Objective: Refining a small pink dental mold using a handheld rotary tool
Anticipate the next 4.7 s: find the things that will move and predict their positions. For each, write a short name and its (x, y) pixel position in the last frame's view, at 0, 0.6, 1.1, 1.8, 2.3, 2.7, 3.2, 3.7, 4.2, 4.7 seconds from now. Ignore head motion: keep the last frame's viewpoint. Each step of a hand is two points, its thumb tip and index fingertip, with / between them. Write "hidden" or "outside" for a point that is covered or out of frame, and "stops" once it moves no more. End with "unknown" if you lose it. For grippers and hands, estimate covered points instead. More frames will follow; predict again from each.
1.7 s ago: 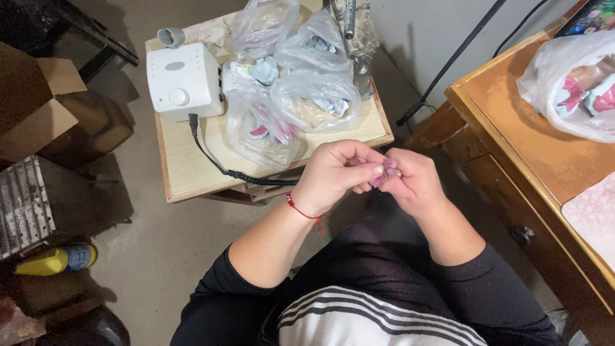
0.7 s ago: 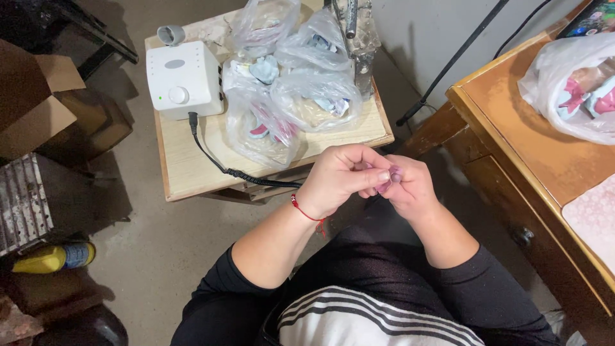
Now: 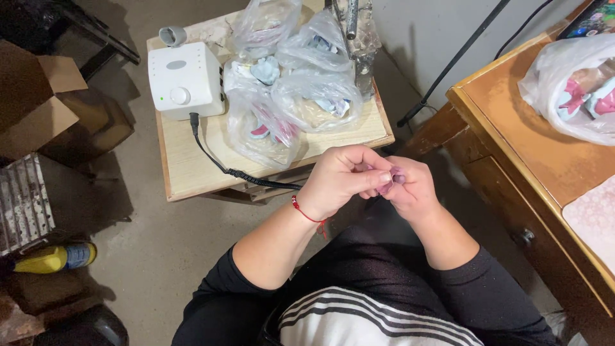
small pink dental mold: (386, 180) (388, 181) (387, 175) (375, 170) (379, 170) (379, 164) (376, 169) stops
left hand: (391, 177)/(390, 166) (391, 182)/(392, 172) (390, 178)/(395, 167) (373, 168)/(380, 166) (378, 167)/(384, 163) (378, 161)/(382, 159) (380, 170)/(382, 163) (384, 170)/(382, 168) (383, 169)/(381, 169) (380, 166)/(379, 168)
right hand: (372, 180)/(387, 190) (377, 195)/(392, 185) (377, 189)/(398, 186) (372, 179)/(391, 180) (374, 174)/(391, 184) (372, 178)/(392, 182) (374, 175)/(396, 179) (371, 182)/(395, 180) (370, 181)/(396, 181) (367, 186)/(395, 186)

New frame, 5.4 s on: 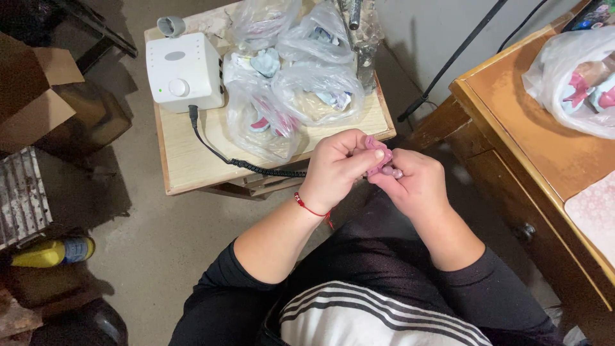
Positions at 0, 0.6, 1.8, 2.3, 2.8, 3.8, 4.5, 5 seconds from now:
small pink dental mold: (379, 156) (378, 154) (377, 152) (372, 145) (376, 153) (380, 165) (389, 164) (392, 162)
corded rotary tool handpiece: (394, 173) (393, 170) (395, 170) (399, 169) (419, 163) (401, 170) (402, 178) (404, 174)
left hand: (387, 150)/(384, 152) (386, 145)/(383, 145) (386, 145)/(383, 146) (377, 143)/(379, 141) (380, 157)/(383, 142) (380, 161)/(380, 151) (389, 164)/(391, 154) (386, 164)/(388, 153)
right hand: (364, 170)/(391, 177) (363, 166)/(382, 190) (369, 163)/(389, 178) (373, 166)/(392, 173) (385, 161)/(387, 168) (373, 176)/(401, 177) (376, 171)/(396, 185) (382, 168)/(394, 185)

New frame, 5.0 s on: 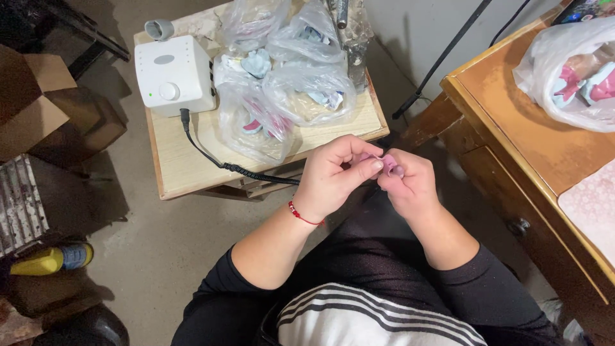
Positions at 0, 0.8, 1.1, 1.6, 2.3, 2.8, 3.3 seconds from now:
small pink dental mold: (383, 161) (386, 159) (387, 160) (383, 171) (290, 111) (259, 64) (264, 64)
corded rotary tool handpiece: (397, 172) (399, 168) (397, 169) (397, 176) (406, 167) (408, 153) (407, 152)
left hand: (378, 163)/(380, 152) (382, 160)/(385, 150) (379, 158)/(381, 148) (386, 171)/(390, 159) (294, 114)/(294, 103) (250, 59)/(254, 58) (256, 62)/(261, 53)
right hand: (375, 167)/(387, 183) (379, 160)/(381, 191) (379, 160)/(387, 183) (365, 182)/(391, 183) (376, 174)/(401, 177) (380, 157)/(409, 163) (381, 154)/(407, 162)

